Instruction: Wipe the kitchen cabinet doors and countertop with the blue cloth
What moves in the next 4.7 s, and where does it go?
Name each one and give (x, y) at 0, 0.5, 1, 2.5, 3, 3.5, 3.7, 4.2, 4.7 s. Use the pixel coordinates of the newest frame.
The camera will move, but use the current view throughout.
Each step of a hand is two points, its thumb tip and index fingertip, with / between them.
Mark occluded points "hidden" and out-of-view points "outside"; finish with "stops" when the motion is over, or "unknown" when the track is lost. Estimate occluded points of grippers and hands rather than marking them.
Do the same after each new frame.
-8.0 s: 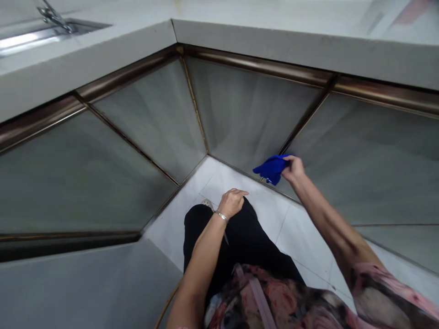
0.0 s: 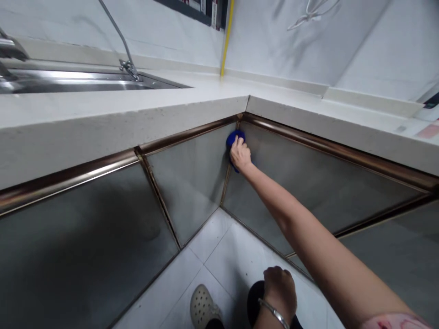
blue cloth: (235, 143) (222, 188) (222, 176) (218, 209) (210, 218) (193, 237) (258, 221) (300, 271) (273, 254)
right hand: (236, 147)/(236, 136) (221, 188)/(224, 180) (219, 174)/(226, 166) (219, 205)/(220, 200) unknown

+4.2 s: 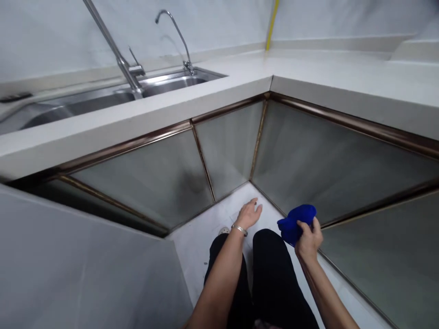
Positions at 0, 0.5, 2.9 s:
blue cloth: (296, 224) (273, 204) (253, 196)
left hand: (262, 205)/(260, 199) (268, 200)/(270, 199) (253, 193)/(249, 194)
right hand: (300, 220)/(305, 214) (278, 215)/(282, 197) (402, 217)/(379, 196)

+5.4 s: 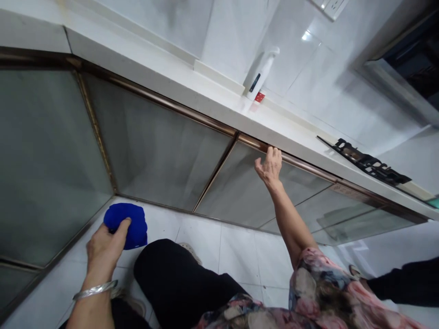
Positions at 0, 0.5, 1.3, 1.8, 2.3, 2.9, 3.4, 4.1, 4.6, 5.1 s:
blue cloth: (127, 224) (128, 223) (130, 222) (129, 223) (132, 219) (136, 214) (131, 222) (136, 217) (157, 208) (160, 206)
right hand: (259, 159)/(264, 147) (261, 160)/(266, 148) (255, 160)/(263, 144) (253, 155)/(254, 147) (255, 156)/(255, 145) (253, 156)/(257, 142) (238, 179)/(237, 162) (210, 218)/(208, 221) (207, 217)/(207, 213) (206, 217)/(206, 214)

